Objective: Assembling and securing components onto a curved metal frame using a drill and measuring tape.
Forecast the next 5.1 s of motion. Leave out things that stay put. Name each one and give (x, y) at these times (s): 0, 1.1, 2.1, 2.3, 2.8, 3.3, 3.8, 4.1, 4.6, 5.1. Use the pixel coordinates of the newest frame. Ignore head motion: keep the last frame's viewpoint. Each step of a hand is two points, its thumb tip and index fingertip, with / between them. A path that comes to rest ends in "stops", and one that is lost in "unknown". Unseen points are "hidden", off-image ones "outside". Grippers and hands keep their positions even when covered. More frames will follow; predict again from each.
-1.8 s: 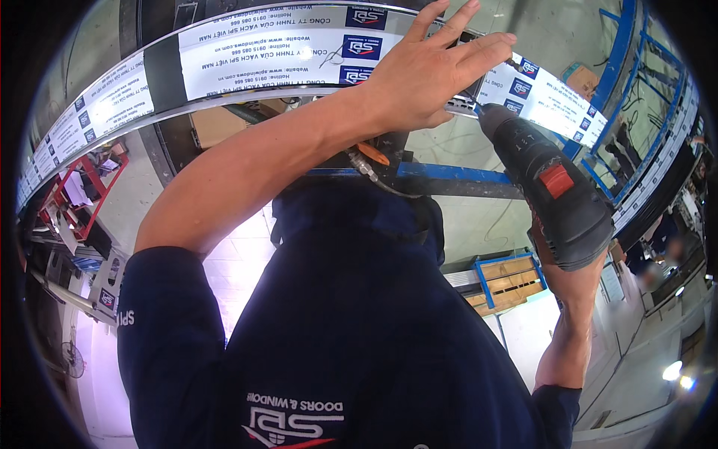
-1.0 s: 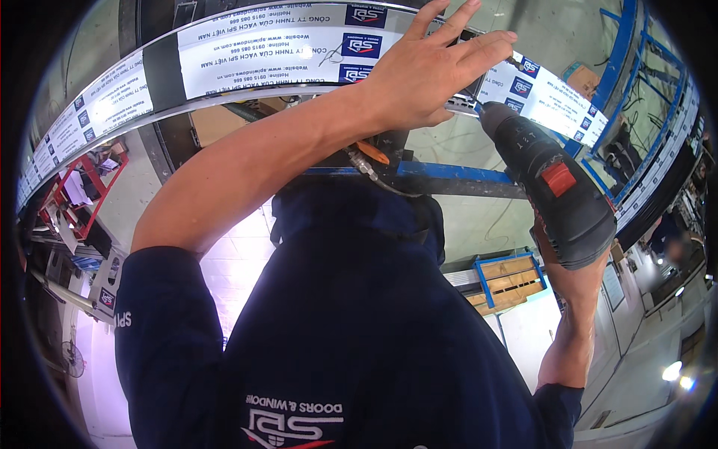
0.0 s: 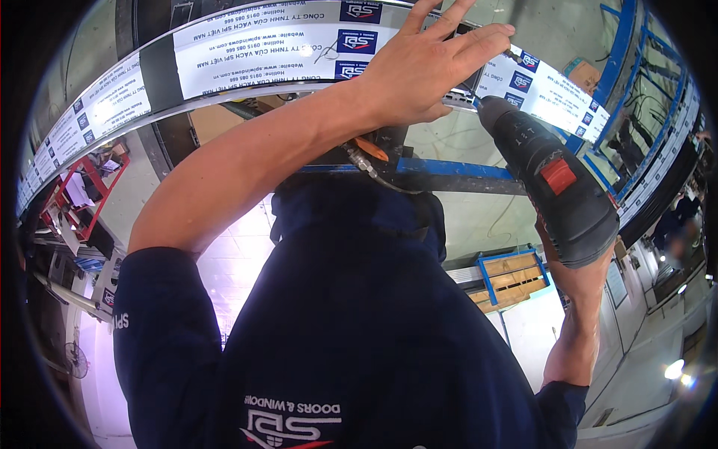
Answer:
black and red cordless drill: (554, 182) (553, 181) (551, 173) (550, 172) (563, 158) (545, 153) (564, 223) (559, 211) (524, 199) (487, 215)
right hand: (543, 222)/(549, 202) (542, 221)/(548, 201) (544, 225)/(561, 199) (540, 227)/(557, 194) (550, 200)/(572, 168) (540, 191)/(558, 168) (539, 281)/(586, 244) (539, 275)/(583, 234) (517, 235)/(540, 216) (491, 245)/(520, 224)

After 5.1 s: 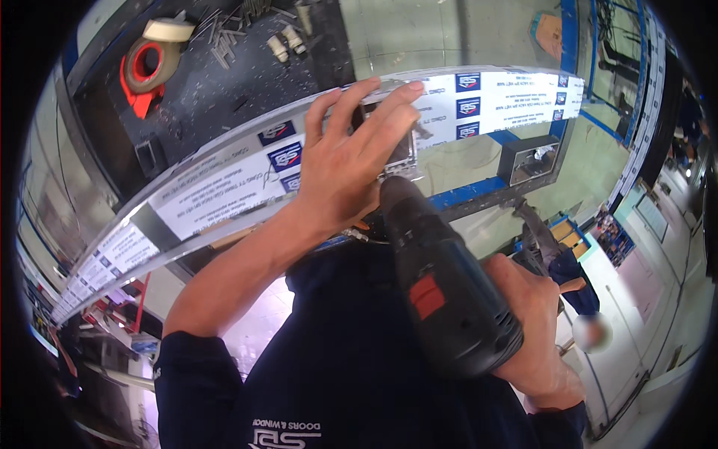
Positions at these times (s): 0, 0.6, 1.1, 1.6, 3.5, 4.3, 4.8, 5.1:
black and red cordless drill: (447, 286) (434, 293) (479, 261) (484, 254) (499, 234) (491, 235) (485, 238) (482, 240)
left hand: (393, 151)/(413, 113) (406, 165)/(411, 112) (402, 150)/(422, 111) (405, 157)/(429, 106) (399, 142)/(434, 103) (403, 146)/(432, 99) (409, 151)/(433, 98) (415, 151)/(433, 96)
right hand: (454, 313)/(480, 286) (461, 315)/(478, 289) (459, 297)/(487, 275) (464, 296)/(490, 271) (494, 277)/(494, 243) (491, 279)/(490, 244) (489, 279)/(495, 250) (485, 278)/(489, 248)

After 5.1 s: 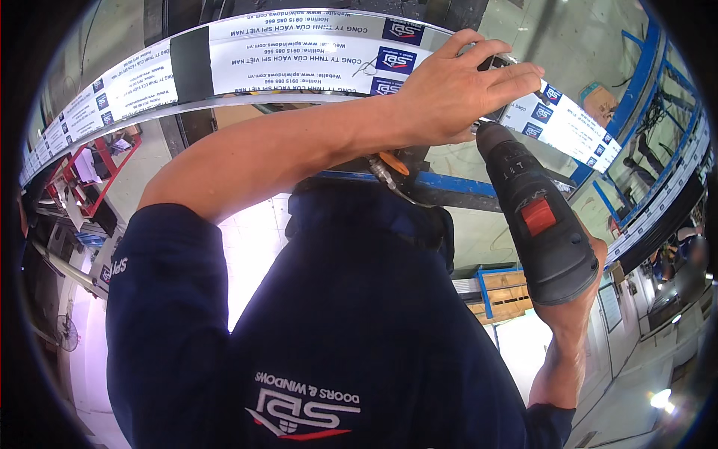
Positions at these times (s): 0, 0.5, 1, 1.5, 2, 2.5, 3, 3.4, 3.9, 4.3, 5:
black and red cordless drill: (537, 213) (537, 213) (537, 212) (537, 212) (533, 196) (569, 254) (583, 260) (584, 228) (593, 206) (596, 164) (604, 153)
left hand: (493, 122)/(541, 87) (488, 120)/(538, 87) (491, 123)/(540, 86) (490, 122)/(539, 87) (490, 114)/(539, 85) (478, 113)/(540, 82) (482, 134)/(541, 87) (492, 156)/(528, 87) (470, 124)/(522, 90) (476, 128)/(534, 73) (471, 110)/(529, 63)
right hand: (527, 250)/(542, 222) (525, 252)/(541, 225) (526, 251)/(543, 224) (527, 251)/(545, 220) (527, 241)/(541, 213) (540, 284)/(550, 268) (550, 284)/(565, 268) (563, 260)/(575, 243) (571, 244)/(585, 220) (576, 207)/(603, 174) (588, 202)/(600, 174)

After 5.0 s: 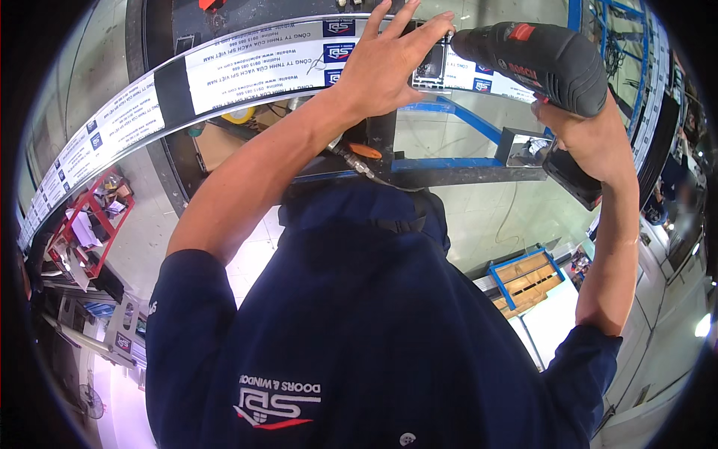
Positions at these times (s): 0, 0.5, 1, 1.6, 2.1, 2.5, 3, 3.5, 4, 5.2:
right hand: (543, 110)/(545, 84) (546, 108)/(554, 77) (547, 103)/(534, 75) (544, 100)/(547, 65) (544, 106)/(546, 72) stops

